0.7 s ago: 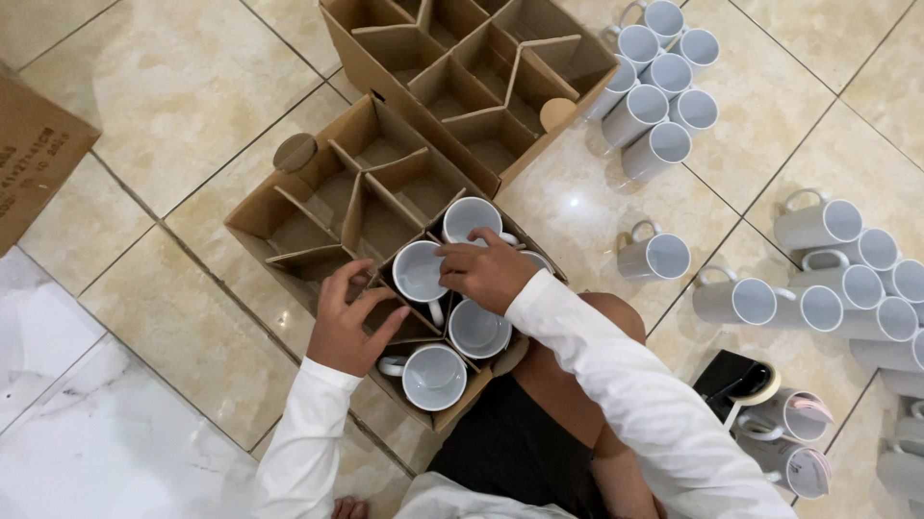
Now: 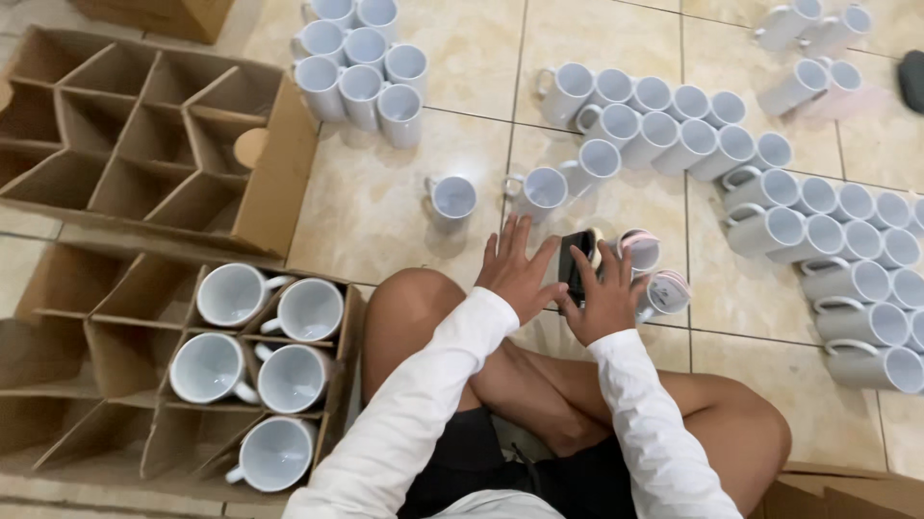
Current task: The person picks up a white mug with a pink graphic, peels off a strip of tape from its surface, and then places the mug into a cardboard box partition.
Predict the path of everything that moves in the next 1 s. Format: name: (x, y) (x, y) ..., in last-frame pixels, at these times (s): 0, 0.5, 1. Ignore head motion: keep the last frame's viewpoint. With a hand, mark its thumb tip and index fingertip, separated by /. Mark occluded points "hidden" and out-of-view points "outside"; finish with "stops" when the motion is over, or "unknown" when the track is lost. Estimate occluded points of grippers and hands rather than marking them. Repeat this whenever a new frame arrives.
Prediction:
left hand: (565, 286)/(555, 240) (573, 262)/(558, 222) (584, 263)/(574, 221)
right hand: (561, 293)/(574, 248) (571, 281)/(597, 242) (578, 276)/(602, 239)

